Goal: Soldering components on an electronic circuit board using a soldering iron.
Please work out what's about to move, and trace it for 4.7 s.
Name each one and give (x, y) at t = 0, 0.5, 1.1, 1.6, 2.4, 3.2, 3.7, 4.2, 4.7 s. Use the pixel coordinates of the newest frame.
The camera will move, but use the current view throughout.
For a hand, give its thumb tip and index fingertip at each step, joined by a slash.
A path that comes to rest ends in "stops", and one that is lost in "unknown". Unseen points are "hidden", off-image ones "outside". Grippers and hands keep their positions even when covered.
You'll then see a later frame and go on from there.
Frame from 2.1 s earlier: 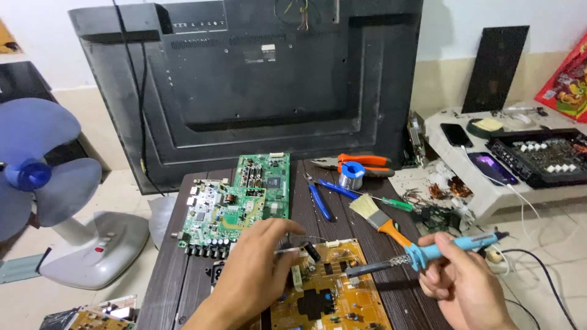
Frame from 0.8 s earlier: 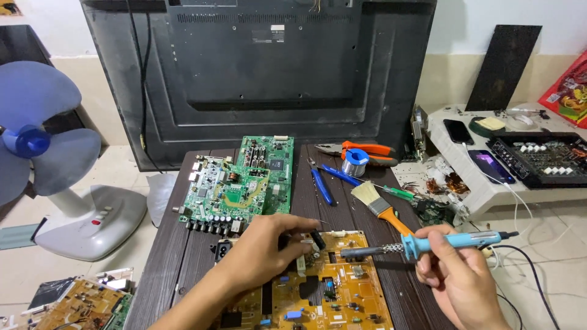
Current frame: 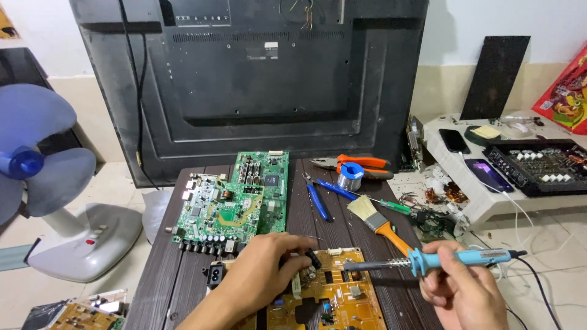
light blue soldering iron: (423, 261) (406, 267) (405, 268) (404, 267) (427, 260) (433, 267) (434, 273) (437, 279) (422, 282)
black cylindrical capacitor: (314, 259) (314, 262) (313, 262) (314, 263) (309, 246) (323, 301) (324, 295) (328, 290) (328, 286)
left hand: (310, 258)/(318, 243) (307, 257)/(315, 249) (307, 256)/(315, 249) (308, 257)/(317, 250) (304, 256)/(309, 246) (318, 301)/(324, 290) (319, 302)/(324, 286) (320, 290)/(331, 276) (322, 281)/(331, 273)
right hand: (442, 251)/(425, 255) (424, 262)/(405, 259) (421, 262)/(403, 259) (420, 262)/(404, 259) (451, 256)/(433, 255) (459, 255)/(436, 259) (457, 256)/(438, 261) (459, 259)/(439, 266) (442, 264)/(423, 271)

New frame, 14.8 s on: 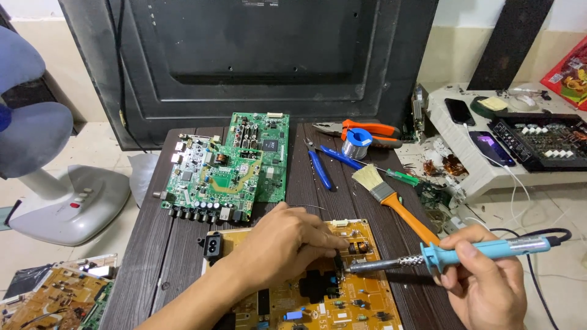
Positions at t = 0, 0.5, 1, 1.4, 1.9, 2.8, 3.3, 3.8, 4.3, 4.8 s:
light blue soldering iron: (437, 258) (437, 258) (442, 259) (441, 259) (442, 259) (442, 258) (451, 258) (459, 255) (477, 241) (478, 242)
short piece of solder wire: (312, 205) (312, 205) (312, 205) (312, 205) (312, 205) (312, 205) (312, 205) (312, 205) (312, 205) (323, 210)
left hand: (333, 247)/(344, 246) (335, 245)/(346, 245) (335, 245)/(345, 245) (334, 244)/(347, 245) (334, 240)/(350, 246) (337, 242)/(351, 245) (334, 239)/(353, 241) (335, 248)/(350, 239) (309, 207)/(314, 199) (311, 198)/(306, 203)
right hand: (463, 245)/(444, 248) (462, 245)/(442, 247) (469, 247)/(449, 249) (468, 247)/(449, 250) (470, 247)/(450, 249) (470, 246)/(446, 247) (478, 246)/(460, 250) (490, 242)/(464, 243) (511, 235)/(486, 234) (510, 237)/(483, 236)

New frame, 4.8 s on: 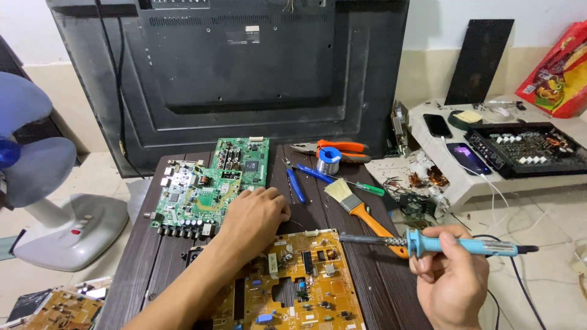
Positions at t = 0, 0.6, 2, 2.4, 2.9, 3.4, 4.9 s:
light blue soldering iron: (422, 243) (416, 249) (390, 266) stops
short piece of solder wire: (296, 223) (298, 223) (299, 279) stops
left hand: (283, 212)/(279, 217) (294, 215)/(286, 217) (286, 272)/(287, 273) (287, 271)/(287, 274) (289, 274)/(289, 275) (287, 272)/(288, 275) (294, 272)/(290, 274)
right hand: (446, 236)/(426, 237) (444, 239)/(423, 241) (415, 258)/(398, 260) (409, 256)/(393, 258) stops

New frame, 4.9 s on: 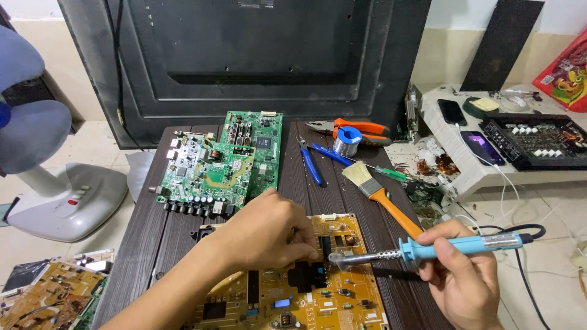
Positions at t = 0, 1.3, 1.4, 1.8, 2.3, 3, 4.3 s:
light blue soldering iron: (415, 252) (416, 252) (416, 252) (415, 253) (418, 252) (419, 251) (446, 224)
short piece of solder wire: (322, 260) (325, 261) (324, 261) (321, 250) (317, 245) (308, 218) hidden
left hand: (316, 255)/(312, 256) (320, 259)/(314, 258) (318, 258)/(311, 258) (316, 246)/(309, 242) (312, 242)/(307, 238) (297, 213)/(299, 212) (296, 207)/(299, 216)
right hand: (442, 244)/(422, 243) (442, 243)/(422, 244) (443, 243)/(423, 244) (443, 244)/(422, 243) (445, 243)/(425, 244) (446, 243)/(426, 243) (472, 216)/(453, 218)

